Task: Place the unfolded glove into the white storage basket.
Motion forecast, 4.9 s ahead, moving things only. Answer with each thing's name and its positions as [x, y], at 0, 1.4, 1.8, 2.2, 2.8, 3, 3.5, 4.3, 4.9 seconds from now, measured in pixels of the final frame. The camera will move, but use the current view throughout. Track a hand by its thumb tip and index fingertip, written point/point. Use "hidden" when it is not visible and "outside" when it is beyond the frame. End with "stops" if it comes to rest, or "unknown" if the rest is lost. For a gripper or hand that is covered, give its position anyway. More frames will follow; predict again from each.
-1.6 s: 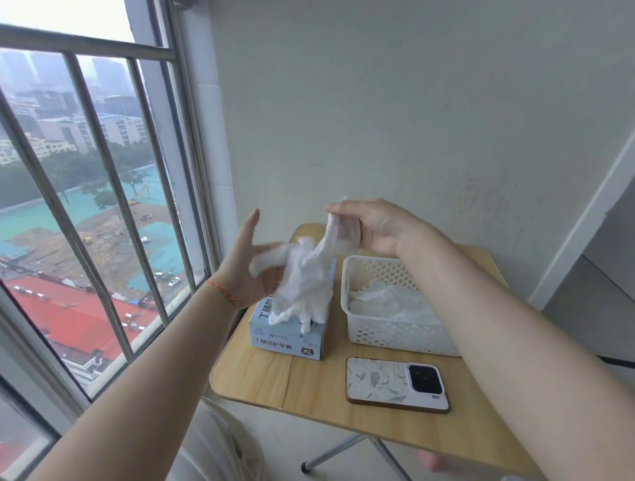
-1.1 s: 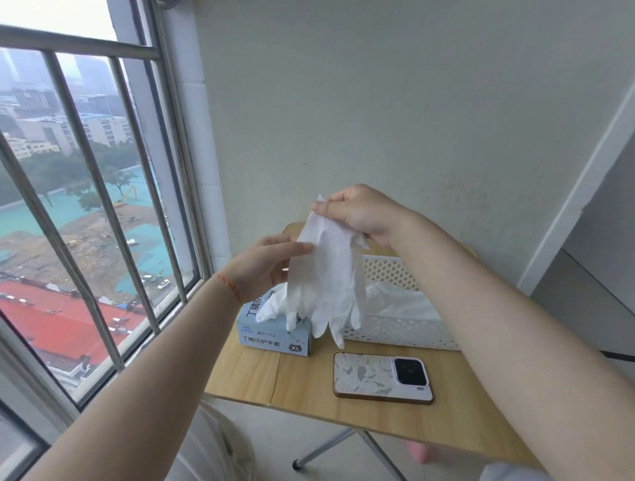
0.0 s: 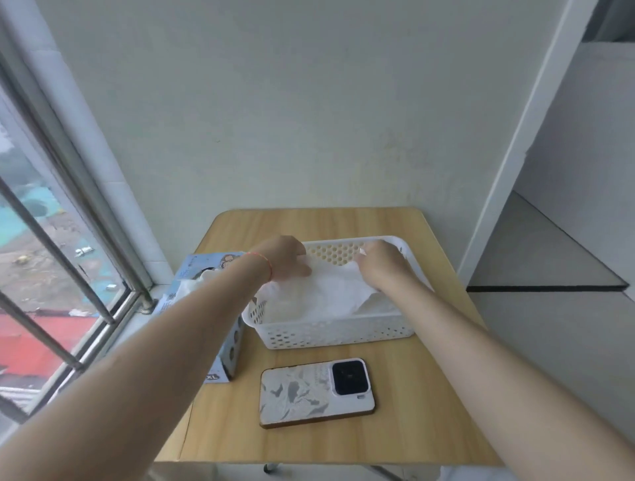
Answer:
white disposable glove: [322, 291] [223, 322] [223, 322] [223, 322] [223, 322] [223, 322] [223, 322] [223, 322] hidden
white disposable glove: [192, 287] [191, 318] [153, 310] [145, 311] [126, 300] [102, 274] [81, 262] [124, 308] [310, 286]
left hand: [306, 268]/[295, 270] [206, 277]/[190, 279] [151, 273]/[134, 285] [162, 263]/[174, 269] [152, 239]/[154, 242] [129, 216]/[136, 222] [76, 204]/[114, 228] [188, 255]/[189, 267] [300, 261]/[295, 266]
right hand: [364, 253]/[365, 262] [231, 265]/[232, 273] [215, 271]/[214, 279] [201, 283]/[195, 263] [171, 228]/[184, 234] [174, 236]/[183, 223] [193, 200]/[196, 204] [241, 221]/[239, 226] [366, 254]/[357, 251]

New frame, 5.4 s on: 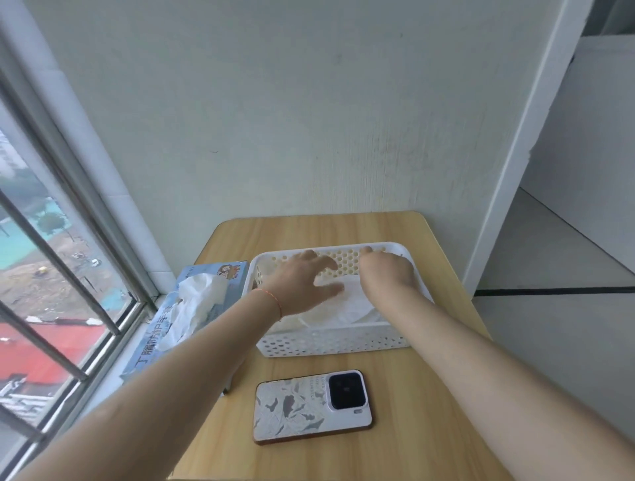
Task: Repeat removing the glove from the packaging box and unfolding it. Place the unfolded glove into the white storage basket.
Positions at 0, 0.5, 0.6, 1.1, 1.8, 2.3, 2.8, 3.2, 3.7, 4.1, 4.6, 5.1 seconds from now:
white disposable glove: [342, 303] [155, 367] [155, 367] [155, 367] [155, 367] [155, 367] [155, 367] [155, 367] [155, 367] [155, 367] hidden hidden
white disposable glove: [195, 303] [195, 303] [196, 304] [201, 309] [189, 293] [197, 293] [210, 288] [224, 287] [232, 300] [244, 278] [322, 293] [349, 299]
left hand: [340, 284]/[337, 267] [307, 272]/[302, 259] [253, 254]/[253, 250] [176, 280]/[183, 289] [152, 263]/[161, 268] [171, 267]/[183, 273] [158, 272]/[186, 277] [170, 274]/[210, 268] [188, 279]/[200, 288] [209, 266]/[220, 276] [305, 267]/[302, 267] [337, 310]/[328, 279]
right hand: [384, 275]/[373, 245] [359, 261]/[348, 248] [317, 252]/[310, 254] [204, 274]/[201, 275] [170, 274]/[188, 263] [182, 239]/[197, 256] [187, 225]/[197, 236] [166, 235]/[178, 241] [208, 226]/[213, 233] [254, 226]/[253, 233] [359, 253]/[367, 266] [397, 275]/[378, 243]

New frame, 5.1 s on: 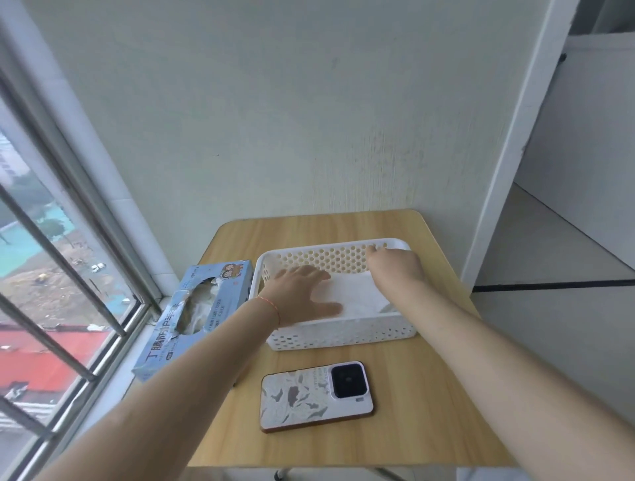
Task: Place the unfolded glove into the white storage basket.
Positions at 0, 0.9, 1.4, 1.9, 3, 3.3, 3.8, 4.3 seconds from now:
white disposable glove: [349, 296] [316, 296] stops
white disposable glove: hidden [192, 305] [183, 316] [185, 297] [175, 302] [152, 289] [135, 269] [151, 290]
left hand: [338, 305]/[328, 276] [203, 324]/[185, 283] [211, 345]/[174, 291] [208, 331]/[176, 287] [208, 346]/[175, 278] [193, 328]/[176, 277] [126, 230]/[175, 238] [139, 238]/[145, 241]
right hand: [395, 271]/[377, 241] [204, 287]/[208, 290] [195, 283]/[198, 285] [196, 263]/[205, 268] [175, 248]/[187, 254] [170, 212]/[183, 222] [179, 198]/[175, 179] [210, 232]/[193, 223]

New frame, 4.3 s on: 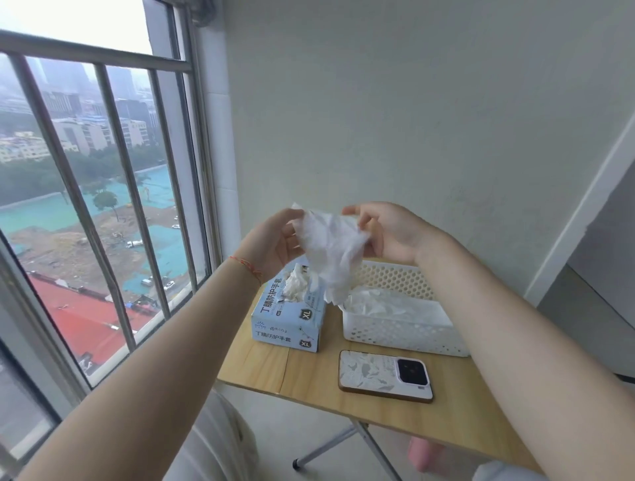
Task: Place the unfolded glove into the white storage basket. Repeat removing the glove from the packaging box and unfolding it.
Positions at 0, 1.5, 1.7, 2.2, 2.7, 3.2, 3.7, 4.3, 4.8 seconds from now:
white disposable glove: [331, 250] [352, 282] [383, 286] [421, 299] [365, 300] stops
white disposable glove: [296, 284] [296, 284] [296, 284] [296, 284] [296, 284] [296, 284] [293, 280] [293, 278] [299, 264]
left hand: [306, 218]/[311, 221] [335, 260]/[334, 259] [355, 267]/[355, 259] [405, 310]/[392, 290] [398, 295]/[394, 273] [319, 303]/[294, 256] [308, 310]/[282, 259] [307, 312]/[279, 263] [312, 300]/[284, 265]
right hand: [356, 225]/[343, 217] [387, 264]/[389, 270] [420, 272]/[414, 275] [448, 289]/[440, 281] [447, 285]/[439, 264] [315, 260]/[317, 266] [304, 265]/[305, 267] [302, 257]/[301, 260] [326, 239]/[324, 240]

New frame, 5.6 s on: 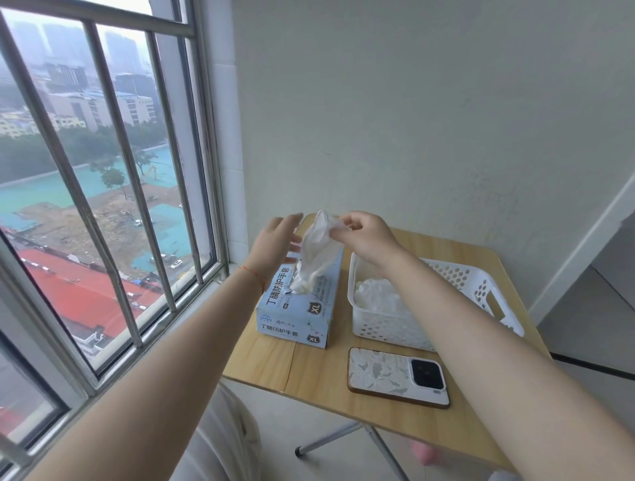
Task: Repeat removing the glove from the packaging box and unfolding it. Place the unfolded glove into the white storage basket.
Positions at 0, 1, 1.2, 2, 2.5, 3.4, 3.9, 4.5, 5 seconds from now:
white disposable glove: [316, 250] [305, 303] [324, 301] [358, 275] [428, 285] [428, 298] stops
left hand: [304, 214]/[304, 229] [331, 235]/[335, 254] [336, 257]/[331, 272] [330, 257]/[319, 264] [390, 257]/[381, 251] [369, 263]/[382, 256] [322, 291]/[296, 255] [323, 297]/[285, 252] [324, 297]/[285, 251]
right hand: [330, 230]/[333, 229] [324, 245]/[322, 247] [338, 245]/[340, 250] [401, 250]/[398, 255] [472, 278]/[474, 266] [449, 275]/[444, 263] [318, 254]/[325, 263] [309, 252]/[307, 255] [315, 263]/[317, 272]

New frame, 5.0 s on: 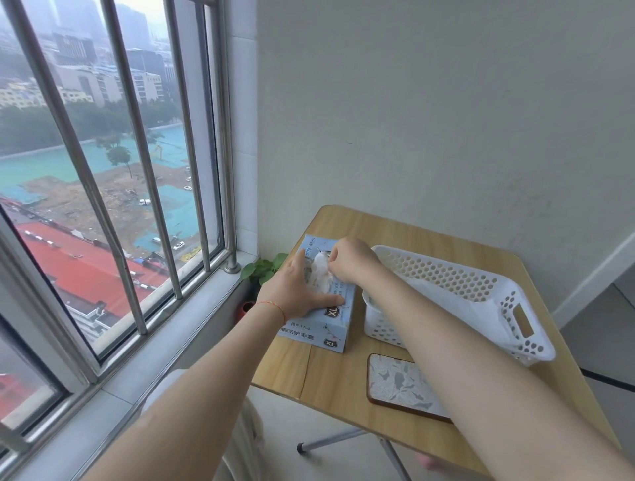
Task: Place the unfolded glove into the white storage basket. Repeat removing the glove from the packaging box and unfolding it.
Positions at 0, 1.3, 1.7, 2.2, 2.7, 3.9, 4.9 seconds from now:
white disposable glove: [320, 271] [327, 272] [335, 267] [337, 260] [338, 268] [329, 251] [376, 224]
left hand: [345, 299]/[303, 245] [323, 258]/[320, 237] [335, 272]/[324, 242] [334, 286]/[321, 256] [336, 288]/[317, 265] [320, 277]/[308, 261] [367, 239]/[331, 200]
right hand: [334, 260]/[336, 269] [332, 252]/[335, 253] [343, 243]/[337, 240] [342, 236]/[339, 237] [355, 245]/[350, 246] [342, 212]/[344, 216] [385, 184]/[395, 195]

